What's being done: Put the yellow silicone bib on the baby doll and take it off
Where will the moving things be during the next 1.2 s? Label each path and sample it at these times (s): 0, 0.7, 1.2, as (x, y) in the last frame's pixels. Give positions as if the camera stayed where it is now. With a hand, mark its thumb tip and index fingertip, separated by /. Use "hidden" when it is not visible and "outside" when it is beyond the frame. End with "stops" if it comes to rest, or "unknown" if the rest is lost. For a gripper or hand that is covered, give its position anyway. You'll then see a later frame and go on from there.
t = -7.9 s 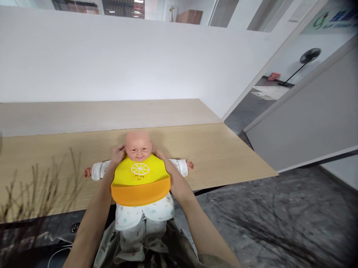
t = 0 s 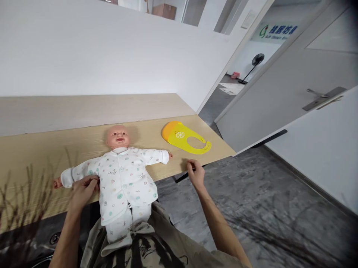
right hand: (188, 163)/(187, 162) (200, 155)/(200, 152) (203, 153)/(202, 150)

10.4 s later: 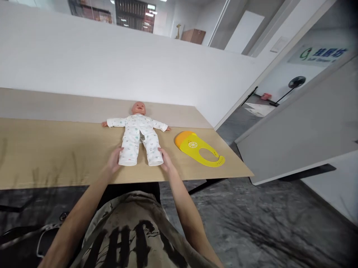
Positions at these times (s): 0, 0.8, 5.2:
left hand: (125, 147)/(128, 146) (133, 175)/(135, 170) unknown
right hand: (157, 145)/(154, 149) (149, 175)/(144, 171) (192, 158)/(195, 156)

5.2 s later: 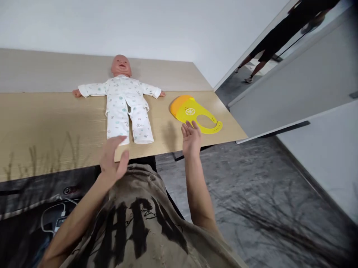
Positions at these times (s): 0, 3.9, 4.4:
yellow silicone bib with orange pocket: (193, 114) (122, 99) hidden
right hand: (189, 128)/(193, 125) (130, 72)/(129, 71) unknown

